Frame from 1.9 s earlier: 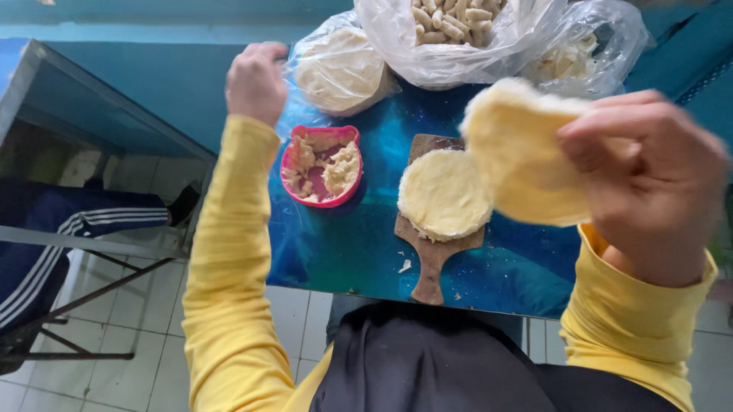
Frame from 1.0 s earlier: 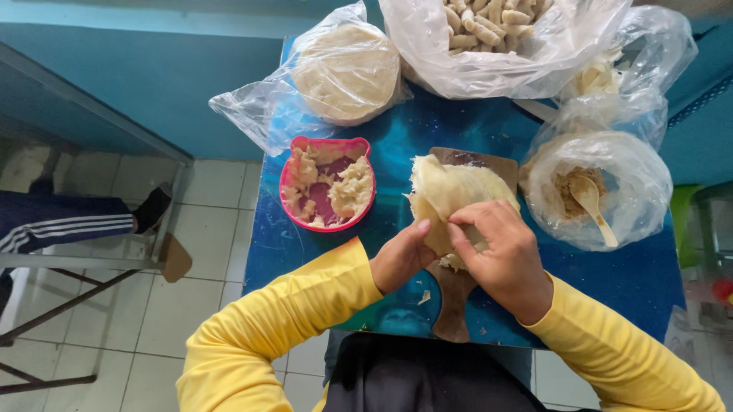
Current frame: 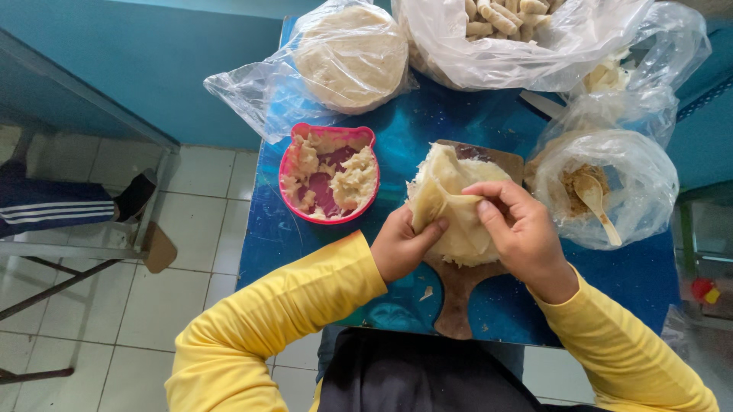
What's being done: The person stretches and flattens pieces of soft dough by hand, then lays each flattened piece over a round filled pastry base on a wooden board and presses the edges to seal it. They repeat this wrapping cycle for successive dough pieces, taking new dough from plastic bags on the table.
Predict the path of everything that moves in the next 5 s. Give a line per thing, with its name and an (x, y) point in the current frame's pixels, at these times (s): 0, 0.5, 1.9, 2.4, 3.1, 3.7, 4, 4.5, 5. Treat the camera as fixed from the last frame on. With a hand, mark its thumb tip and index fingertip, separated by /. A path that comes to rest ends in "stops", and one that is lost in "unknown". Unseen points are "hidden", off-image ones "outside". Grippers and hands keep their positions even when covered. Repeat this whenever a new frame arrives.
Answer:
stack of thin dough wrappers: (451, 208) (449, 213) (395, 154) (408, 164) (435, 197) (436, 202) (399, 187) (387, 171) (390, 170)
thin round dough wrapper: hidden (496, 199) (482, 199) (479, 212) (507, 200) (507, 200) (507, 200) hidden hidden
thin round dough wrapper: hidden hidden hidden hidden hidden (507, 194) (561, 167) (472, 205) (475, 197)
left hand: (446, 226)/(453, 201) (443, 233)/(455, 209) (383, 179)/(382, 140) (397, 189)/(401, 155) (417, 218)/(448, 196) (392, 198)/(425, 178) (359, 183)/(384, 154) (341, 174)/(360, 145) (351, 171)/(372, 145)
right hand: (473, 206)/(463, 192) (521, 167)/(516, 174) (459, 247)/(445, 216) (509, 246)/(501, 235) (439, 245)/(458, 177) (545, 158)/(499, 156) (629, 134)/(569, 126) (465, 218)/(458, 200) (448, 249)/(447, 219)

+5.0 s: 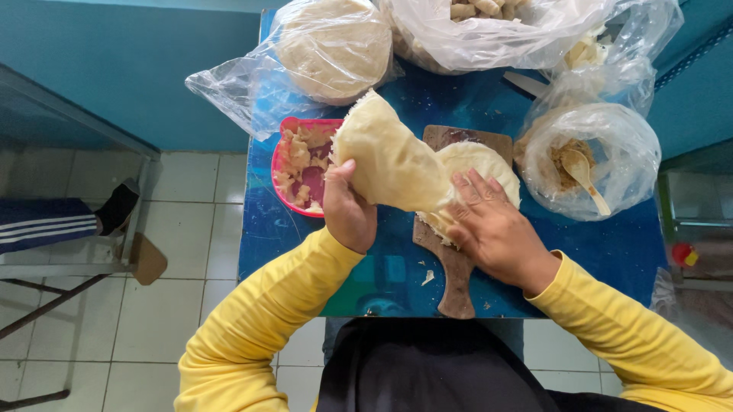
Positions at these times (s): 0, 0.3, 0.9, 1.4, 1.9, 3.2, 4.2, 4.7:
stack of thin dough wrappers: (387, 157) (429, 180) (410, 159) (427, 190) (444, 244) (424, 263) (411, 281) (375, 274)
thin round dough wrapper: hidden hidden hidden hidden hidden (461, 230) (490, 229) (498, 211)
left hand: (348, 161)/(367, 134) (386, 176)/(410, 145) (387, 185)/(416, 153) (433, 229)/(435, 184) (458, 266)/(435, 206) (438, 266)/(410, 212) (417, 291)/(397, 223) (375, 286)/(360, 227)
right hand: (450, 231)/(446, 202) (471, 215)/(482, 204) (433, 197)/(429, 184) (442, 218)/(439, 210) (457, 256)/(441, 235) (480, 217)/(457, 214) (531, 198)/(503, 198) (554, 168)/(524, 171)

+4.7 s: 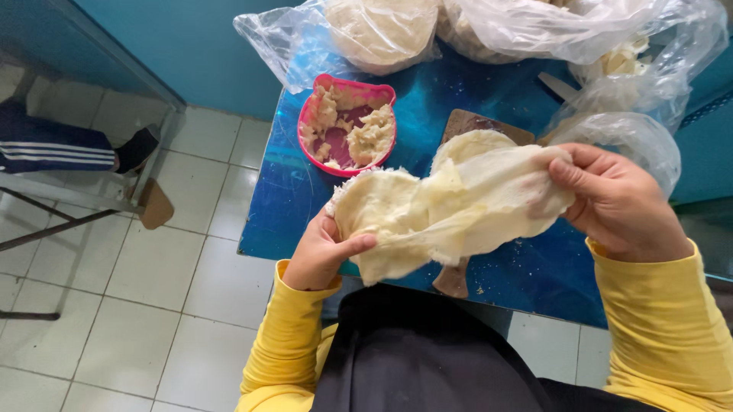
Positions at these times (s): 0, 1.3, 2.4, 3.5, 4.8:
stack of thin dough wrappers: (378, 217) (362, 218) stops
thin round dough wrapper: (504, 195) (531, 221) (529, 202) (582, 122) (487, 172)
torn dough wrapper scrap: hidden (489, 247) (466, 209) (409, 251) (412, 246)
left hand: (374, 241)/(369, 187) (510, 240)/(499, 227) (509, 237)/(496, 215) (377, 196)/(399, 189) (377, 191)/(402, 185)
right hand: (566, 159)/(536, 160) (545, 186)/(518, 185) (553, 159)/(527, 159) (598, 77)/(575, 82) (495, 210)/(476, 181)

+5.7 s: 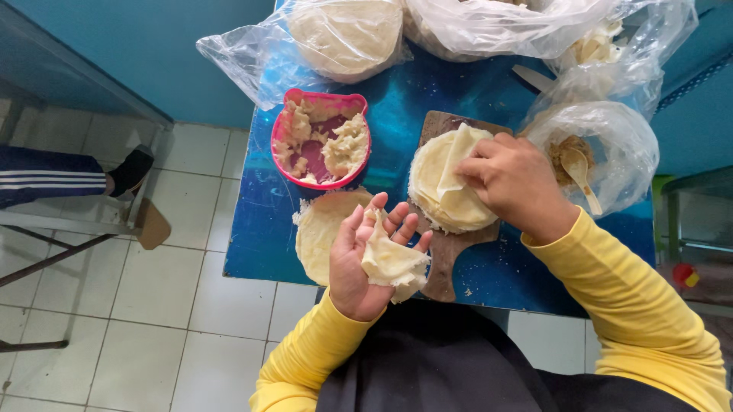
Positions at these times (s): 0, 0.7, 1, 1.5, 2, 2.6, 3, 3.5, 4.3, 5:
stack of thin dough wrappers: (326, 235) (326, 235) (326, 235) (326, 235) (326, 235) (326, 235) (343, 238) (384, 233) (449, 131) (449, 154)
thin round dough wrapper: (455, 177) (452, 181) (455, 178) (461, 180) (464, 193) stops
torn dough wrapper scrap: (394, 259) (389, 261) (396, 261) (397, 263) (402, 260) (664, 29) (607, 31) (597, 37) stops
left hand: (356, 207)/(382, 198) (352, 208)/(379, 198) (360, 208)/(386, 198) (361, 210)/(387, 200) (365, 212)/(387, 200) (328, 226)/(306, 203) (333, 237)/(301, 217) (365, 221)/(376, 206) (435, 162)/(437, 138) (418, 150)/(428, 141)
right hand: (467, 180)/(460, 175) (460, 163)/(444, 146) (484, 190)/(485, 181) (467, 226)/(471, 215) (453, 256)/(458, 218) (717, 15)/(706, 3) (633, 10)/outside (553, 125)/(539, 119) (448, 155)/(452, 150) (452, 154)/(451, 152)

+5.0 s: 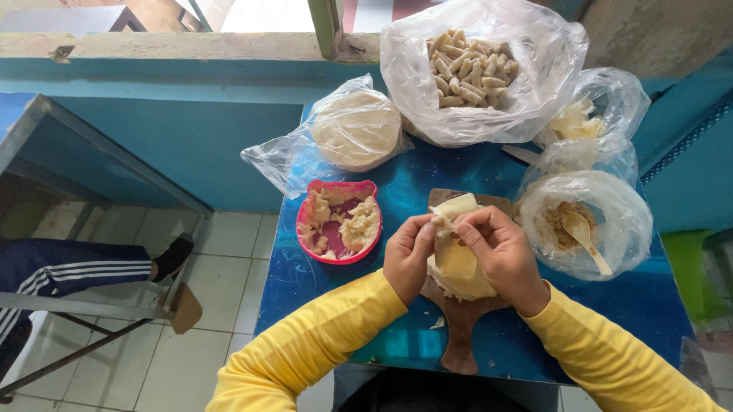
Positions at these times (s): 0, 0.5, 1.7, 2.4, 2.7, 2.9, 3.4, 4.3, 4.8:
stack of thin dough wrappers: (456, 232) (448, 229) (449, 232) (456, 233) (444, 223) (424, 211) (386, 192) (401, 203) (407, 203)
thin round dough wrapper: hidden hidden hidden hidden (481, 230) (506, 211) (492, 191) (458, 246) (456, 251)
left hand: (430, 228)/(439, 219) (420, 218)/(432, 207) (438, 235)/(433, 198) (446, 231)/(451, 211) (424, 214)/(436, 197) (393, 196)/(414, 183) (365, 185)/(366, 167) (388, 194)/(389, 178) (393, 198)/(395, 176)
right hand: (461, 231)/(460, 228) (447, 247)/(457, 230) (480, 218)/(474, 217) (478, 220)/(477, 211) (511, 212)/(488, 205) (562, 197)/(541, 189) (519, 225)/(491, 208) (454, 289)/(446, 269) (494, 290)/(491, 277)

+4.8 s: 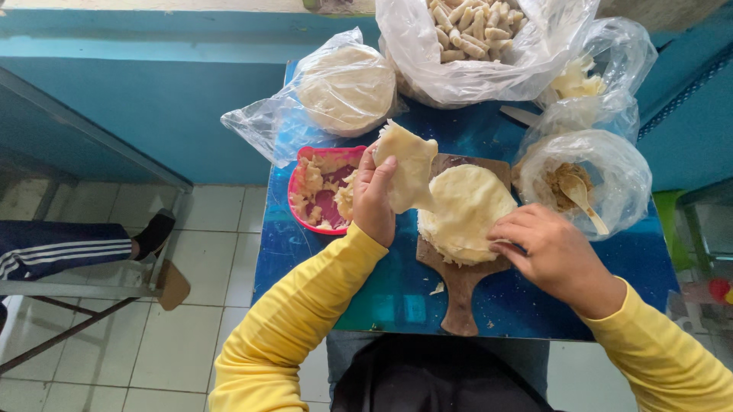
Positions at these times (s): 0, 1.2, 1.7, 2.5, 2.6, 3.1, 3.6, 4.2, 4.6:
stack of thin dough wrappers: (405, 166) (401, 166) (425, 173) (461, 195) (462, 193) (458, 200) (458, 202) (428, 248) (341, 277)
thin round dough wrapper: (467, 212) (464, 214) (475, 228) stops
thin round dough wrapper: hidden hidden hidden hidden hidden hidden hidden (479, 246) (525, 238)
left hand: (391, 160)/(392, 137) (378, 162)/(381, 137) (395, 176)/(416, 148) (452, 208)/(446, 180) (451, 207)/(445, 180) (443, 201)/(447, 180) (451, 204)/(443, 193) (384, 233)/(405, 226) (277, 266)/(296, 258)
right hand: (495, 252)/(491, 239) (460, 221)/(462, 211) (456, 204)/(467, 191) (468, 202)/(459, 198) (465, 204)/(458, 200) (482, 185)/(472, 178) (469, 197)/(461, 191) (521, 222)/(485, 213) (578, 196)/(545, 192)

